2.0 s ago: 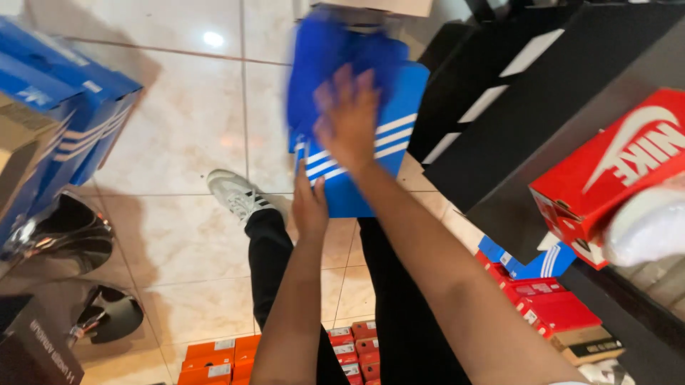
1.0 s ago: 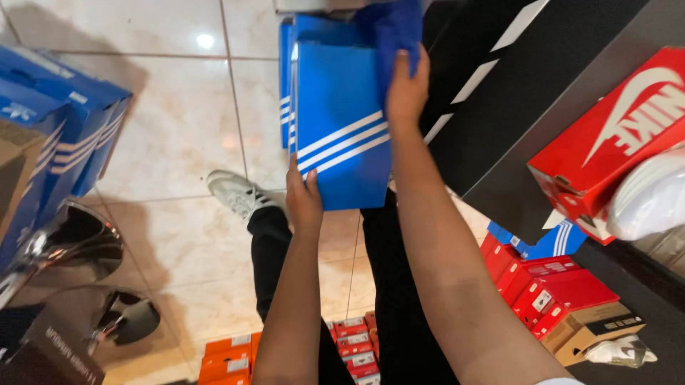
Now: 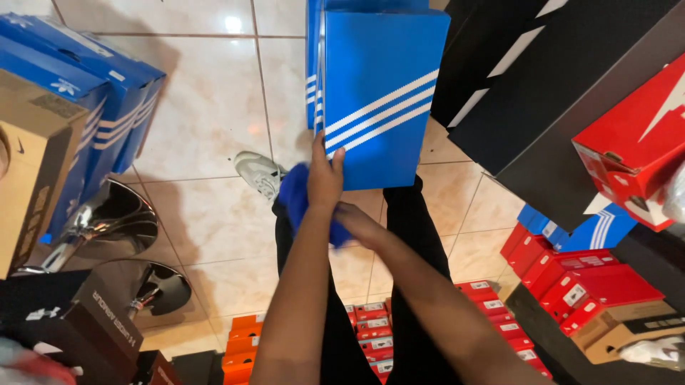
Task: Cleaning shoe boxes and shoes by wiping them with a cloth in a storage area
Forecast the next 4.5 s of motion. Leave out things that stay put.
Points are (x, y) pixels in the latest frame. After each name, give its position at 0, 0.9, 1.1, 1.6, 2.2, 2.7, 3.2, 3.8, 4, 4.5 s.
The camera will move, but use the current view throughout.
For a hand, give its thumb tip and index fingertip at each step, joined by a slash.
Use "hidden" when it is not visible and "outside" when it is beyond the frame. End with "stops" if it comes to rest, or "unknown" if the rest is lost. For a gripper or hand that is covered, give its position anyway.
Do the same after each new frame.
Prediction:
blue cleaning cloth: (303, 203) (315, 46) (317, 45) (379, 155) (458, 96) (465, 74) (432, 154) (258, 201) (296, 184) (304, 208)
blue Adidas shoe box: (380, 102) (386, 104) (389, 101) (391, 124) (408, 135) (402, 126) (401, 129) (371, 112) (375, 111) (376, 139)
left hand: (341, 149)/(323, 131) (319, 55)/(323, 49) (328, 57)/(332, 51) (390, 167)/(384, 161) (467, 136)/(467, 122) (474, 109)/(472, 88) (444, 177)/(442, 172) (261, 198)/(251, 197) (307, 163)/(290, 165) (341, 181)/(323, 148)
right hand: (337, 218)/(339, 202) (372, 141)/(404, 106) (379, 136)/(439, 107) (433, 195)/(446, 134) (471, 185)/(521, 150) (463, 192)/(508, 157) (470, 190)/(516, 153) (358, 155)/(378, 117) (385, 123)/(424, 104) (397, 149)/(414, 132)

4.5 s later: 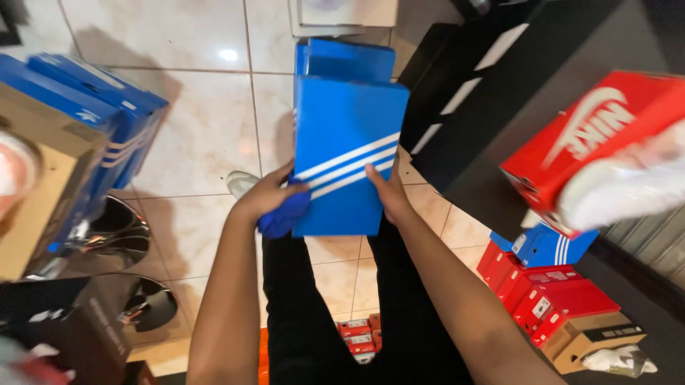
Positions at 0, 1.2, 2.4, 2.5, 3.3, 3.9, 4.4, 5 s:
blue cleaning cloth: (284, 212) outside (587, 261) (579, 261) (586, 266) (621, 294) outside outside
blue Adidas shoe box: (347, 156) outside (578, 268) (575, 263) (569, 262) (578, 260) stops
left hand: (314, 189)/(302, 163) outside (596, 272)/(588, 254) (591, 266)/(583, 250) (600, 268)/(589, 253) (635, 284)/(624, 285) outside outside
right hand: (362, 165)/(379, 152) outside (590, 301)/(570, 294) (582, 294)/(564, 290) (565, 284)/(549, 283) (632, 321)/(620, 315) outside outside

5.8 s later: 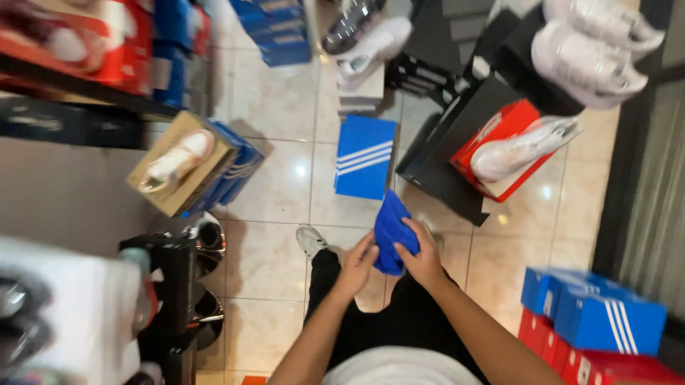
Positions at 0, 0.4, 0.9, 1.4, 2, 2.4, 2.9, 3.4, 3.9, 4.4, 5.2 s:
blue cleaning cloth: (393, 233) (364, 156) (371, 145) (343, 168) (368, 139) (375, 171) (367, 151) (371, 161) (354, 217) (359, 137) (362, 184)
blue Adidas shoe box: (364, 157) (364, 157) (362, 166) (366, 165) (360, 170) (362, 169) (353, 167) (351, 169) (349, 165) (343, 165) (358, 169)
left hand: (377, 246)/(376, 228) (336, 199)/(328, 195) (336, 188)/(333, 188) (333, 197)/(316, 197) (331, 189)/(324, 189) (332, 191)/(325, 190) (323, 193)/(321, 190) (318, 198)/(315, 194) (318, 197)/(311, 191) (337, 208)/(329, 202) (341, 201)/(346, 207)
right hand: (395, 244)/(403, 219) (359, 171)/(369, 154) (353, 153)/(357, 135) (327, 175)/(335, 173) (360, 144)/(362, 130) (362, 179)/(368, 166) (367, 136)/(376, 132) (374, 149)/(376, 147) (388, 178)/(389, 177) (361, 151)/(363, 144) (357, 202)/(359, 194)

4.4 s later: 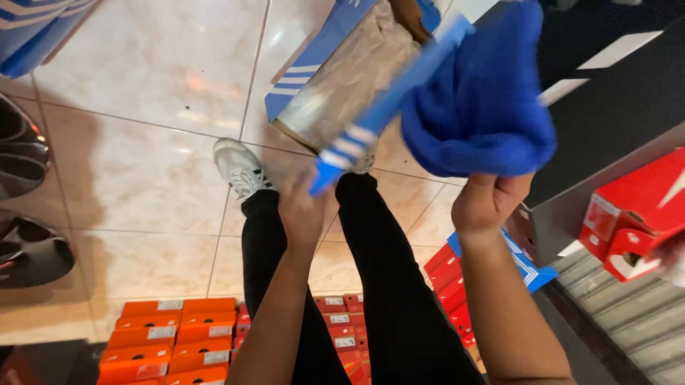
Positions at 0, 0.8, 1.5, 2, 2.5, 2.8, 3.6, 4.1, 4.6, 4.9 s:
blue cleaning cloth: (482, 102) (382, 143) (366, 191) (441, 63) (439, 54) (445, 105) outside outside outside (543, 377)
blue Adidas shoe box: (353, 91) (382, 109) (384, 118) (353, 81) (343, 83) (305, 143) outside outside outside (570, 338)
left hand: (328, 186)/(314, 171) (346, 186)/(343, 182) (337, 190)/(344, 182) (279, 106)/(262, 104) (271, 100)/(260, 89) (216, 204)/(195, 171) unknown
right hand: (474, 151)/(481, 126) (366, 178)/(369, 156) (385, 209)/(364, 200) (450, 70)/(465, 53) (426, 25)/(415, 47) (444, 75)/(424, 79) outside outside outside (559, 378)/(536, 371)

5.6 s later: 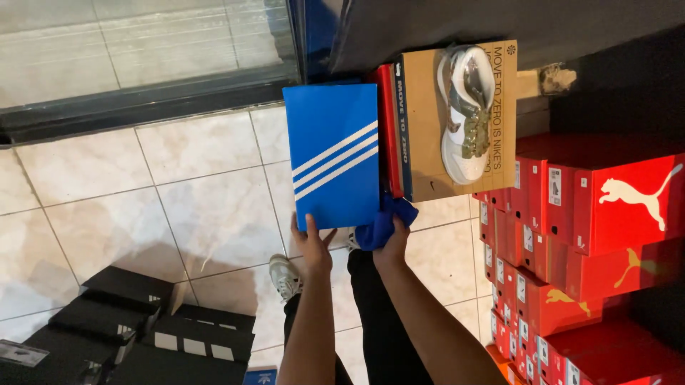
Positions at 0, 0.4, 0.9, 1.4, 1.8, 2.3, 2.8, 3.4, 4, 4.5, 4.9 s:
blue cleaning cloth: (385, 222) (385, 204) (396, 243) outside outside outside outside outside outside outside outside
blue Adidas shoe box: (334, 156) (340, 135) (341, 130) (341, 130) (341, 130) (341, 130) hidden hidden hidden hidden hidden
blue Adidas shoe box: (260, 376) (260, 376) (260, 376) (260, 376) (260, 376) (260, 376) (260, 376) outside stops
left hand: (309, 213)/(288, 215) (318, 191)/(305, 191) (334, 220)/(320, 213) outside outside outside outside outside outside outside outside
right hand: (394, 206)/(399, 208) (408, 180)/(392, 189) (400, 253)/(406, 238) outside/(243, 376) outside outside outside outside outside outside outside

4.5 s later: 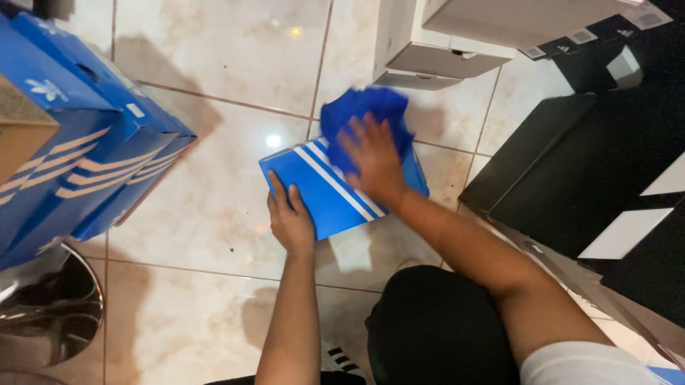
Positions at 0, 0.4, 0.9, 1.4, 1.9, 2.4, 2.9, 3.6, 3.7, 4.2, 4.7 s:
blue cleaning cloth: (366, 126) (408, 123) (414, 194) (326, 238) (323, 162) (249, 210) (233, 182) (369, 253) (394, 246) (381, 257) (222, 173)
blue Adidas shoe box: (340, 182) (343, 171) (340, 161) (328, 158) (329, 152) (320, 163) (319, 158) (349, 199) (348, 199) (345, 195) (344, 181)
left hand: (292, 185)/(269, 171) (291, 182)/(268, 168) (290, 179)/(265, 166) (279, 180)/(249, 171) (336, 214)/(311, 171) (267, 201)/(266, 194) (242, 185)/(240, 187) (351, 275)/(369, 230) (379, 271)/(408, 235) (364, 266)/(380, 239) (221, 196)/(202, 176)
right hand: (346, 175)/(339, 137) (396, 128)/(407, 108) (406, 205)/(399, 191) (317, 232)/(310, 239) (342, 182)/(329, 167) (351, 160)/(355, 118) (354, 155)/(372, 108) (459, 214)/(439, 189) (454, 211)/(430, 199) (458, 208)/(433, 195) (462, 171)/(429, 157)

